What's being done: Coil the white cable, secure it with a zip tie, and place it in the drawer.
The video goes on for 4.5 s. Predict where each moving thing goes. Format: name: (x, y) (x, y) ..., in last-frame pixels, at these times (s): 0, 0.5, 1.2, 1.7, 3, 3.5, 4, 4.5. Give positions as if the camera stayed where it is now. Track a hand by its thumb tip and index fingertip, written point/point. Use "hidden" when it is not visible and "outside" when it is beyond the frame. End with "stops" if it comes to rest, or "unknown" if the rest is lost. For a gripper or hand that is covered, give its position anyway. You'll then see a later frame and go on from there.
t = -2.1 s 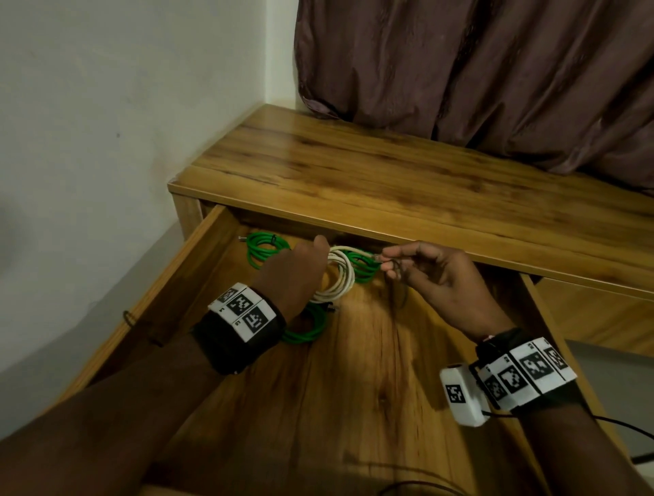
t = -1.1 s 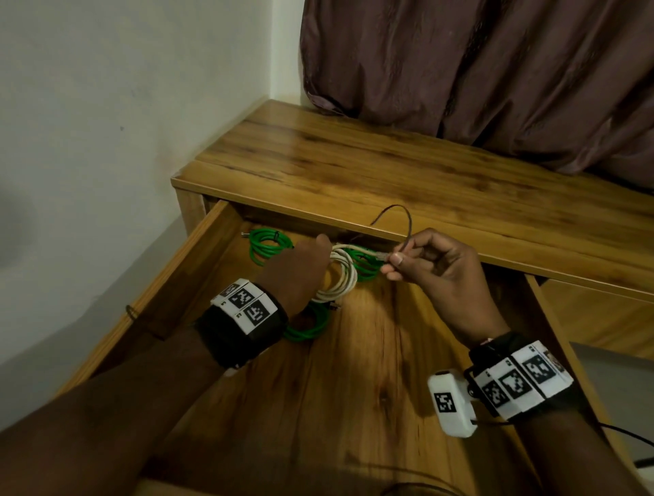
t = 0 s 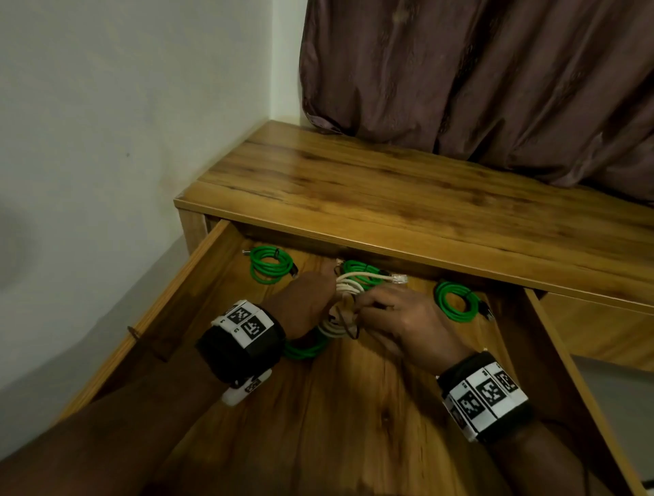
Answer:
coiled white cable: (340, 306) (340, 303) (354, 314) (356, 312) (346, 296) (346, 297) (350, 304) (356, 308)
black zip tie: (350, 328) (353, 292) (364, 289) (366, 298) (364, 283) (363, 275) (357, 292) (359, 296)
left hand: (342, 298)/(335, 272) (328, 296)/(335, 274) (353, 299)/(352, 277) (366, 289)/(362, 283) (341, 291)/(348, 268) (345, 279)/(351, 268) (346, 288)/(359, 272) (357, 294)/(372, 270)
right hand: (364, 318)/(359, 320) (361, 293)/(369, 295) (369, 287)/(369, 286) (374, 275)/(374, 279) (392, 262)/(380, 282) (371, 285)/(369, 279) (365, 291)/(365, 281) (368, 284)/(368, 279)

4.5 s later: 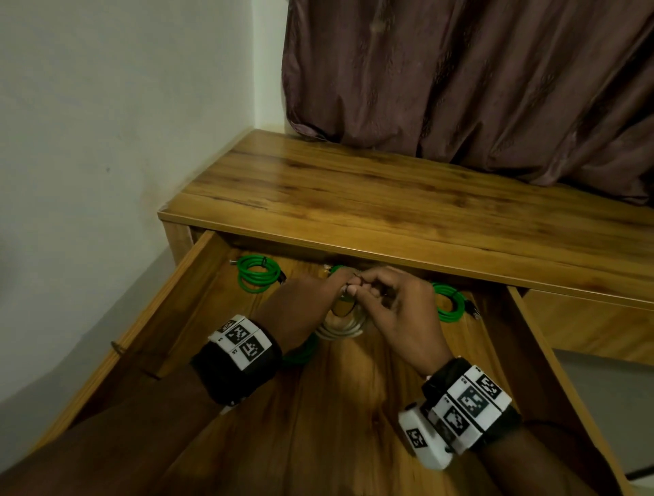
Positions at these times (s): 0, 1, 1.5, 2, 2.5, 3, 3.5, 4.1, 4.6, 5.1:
coiled white cable: (342, 313) (341, 307) (342, 309) (341, 315) (346, 320) (353, 337) (362, 345) (367, 357) (361, 355) (350, 344)
black zip tie: (344, 301) (339, 308) (341, 309) (343, 311) (345, 309) (379, 293) (372, 300) (378, 299) (384, 298) (357, 301)
left hand: (343, 299)/(357, 274) (342, 282)/(358, 272) (344, 284)/(360, 275) (335, 295)/(358, 273) (341, 296)/(362, 277) (364, 310)/(370, 298) (365, 321)/(369, 309) (374, 332)/(367, 321) (368, 326)/(372, 315) (356, 313)/(348, 318)
right hand: (353, 289)/(353, 284) (345, 296)/(348, 302) (345, 296)/(349, 302) (346, 292)/(355, 291) (355, 286)/(361, 284) (409, 253)/(409, 252) (391, 259)/(396, 262) (388, 264)/(394, 268) (398, 255)/(386, 278) (367, 284)/(358, 294)

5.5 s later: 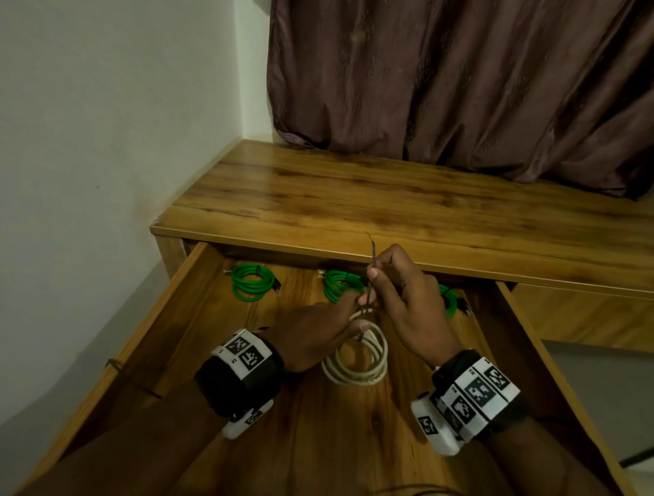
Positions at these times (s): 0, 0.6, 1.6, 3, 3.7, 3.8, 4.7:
coiled white cable: (356, 353) (355, 358) (361, 350) (345, 329) (326, 327) (324, 326) (335, 326)
black zip tie: (371, 274) (359, 282) (366, 296) (341, 269) (321, 275) (320, 270) (324, 262)
left hand: (369, 320)/(364, 304) (364, 325)/(351, 339) (367, 311)/(367, 323) (357, 297)/(336, 296) (336, 275)/(320, 292) (334, 274)/(316, 292) (338, 267)/(324, 285)
right hand: (373, 271)/(374, 276) (362, 276)/(363, 285) (372, 263)/(369, 261) (352, 310)/(356, 309) (334, 310)/(331, 316) (336, 304)/(333, 320) (330, 306)/(332, 295)

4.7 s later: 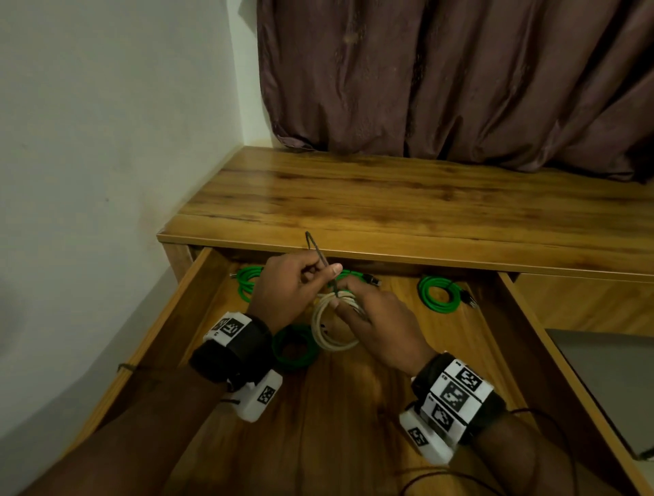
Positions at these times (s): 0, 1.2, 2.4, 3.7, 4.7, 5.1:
coiled white cable: (336, 322) (328, 329) (352, 323) (351, 316) (356, 345) (358, 344)
black zip tie: (323, 261) (327, 263) (347, 293) (353, 291) (361, 304) (361, 310)
left hand: (337, 265)/(325, 282) (338, 267)/(319, 286) (347, 299)/(343, 290) (353, 304)/(350, 288) (363, 330)/(359, 312) (370, 324)/(364, 313)
right hand: (330, 303)/(332, 292) (330, 309)/(324, 307) (346, 300)/(351, 298) (350, 297)/(359, 311) (361, 282)/(371, 303) (368, 284)/(378, 305)

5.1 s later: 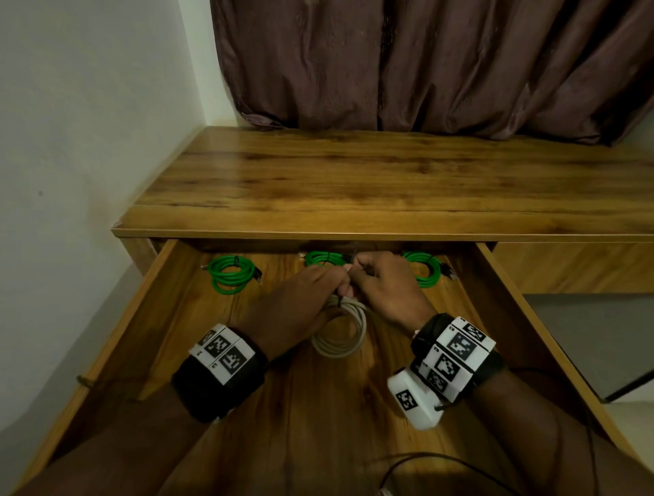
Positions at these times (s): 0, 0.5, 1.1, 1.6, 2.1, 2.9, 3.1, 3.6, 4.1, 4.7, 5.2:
coiled white cable: (339, 328) (344, 328) (337, 310) (325, 298) (325, 302) (335, 329) (340, 322) (345, 320) (350, 317) (346, 314) (328, 295)
black zip tie: (341, 292) (347, 292) (335, 295) (325, 287) (323, 287) (325, 274) (337, 254) (344, 285) (354, 292) (351, 291) (323, 275)
left hand: (350, 306)/(343, 296) (347, 311)/(353, 276) (334, 294)/(332, 282) (325, 282)/(317, 273) (318, 279)/(316, 272) (334, 307)/(327, 311) (338, 296)/(335, 288) (344, 305)/(337, 290) (355, 304)/(347, 285) (346, 301)/(352, 282) (321, 274)/(316, 271)
right hand: (347, 265)/(358, 286) (353, 270)/(360, 288) (342, 260)/(355, 266) (340, 289)/(329, 260) (327, 291)/(324, 278) (320, 280)/(329, 290) (330, 265)/(341, 281) (337, 267)/(341, 284) (352, 276)/(362, 295) (349, 267)/(366, 297) (328, 303)/(317, 249)

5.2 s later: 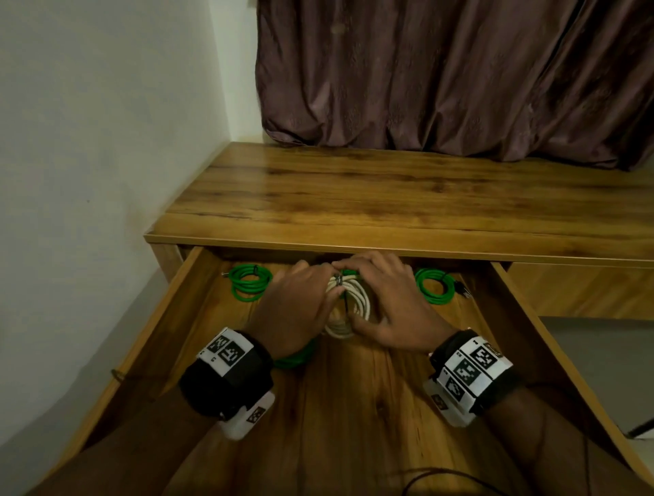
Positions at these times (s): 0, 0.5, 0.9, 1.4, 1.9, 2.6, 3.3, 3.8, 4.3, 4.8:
coiled white cable: (345, 306) (339, 318) (337, 317) (350, 332) (352, 329) (356, 330) (356, 330) (354, 334) (349, 325) (349, 318)
black zip tie: (341, 286) (338, 301) (330, 288) (337, 290) (345, 291) (352, 269) (354, 297) (354, 297) (353, 299) (349, 290)
left hand: (340, 285)/(334, 283) (339, 298)/(335, 302) (334, 292)/(336, 297) (340, 312)/(339, 322) (353, 302)/(346, 299) (355, 300)/(348, 296) (356, 308)/(345, 307) (356, 309)/(345, 308) (354, 307)/(352, 284) (352, 299)/(351, 284)
right hand: (346, 314)/(337, 262) (347, 311)/(329, 272) (345, 288)/(345, 287) (339, 293)/(333, 285) (348, 279)/(349, 282) (352, 269)/(354, 280) (358, 277)/(361, 289) (358, 278)/(364, 287) (357, 284)/(360, 291) (375, 258)/(370, 291)

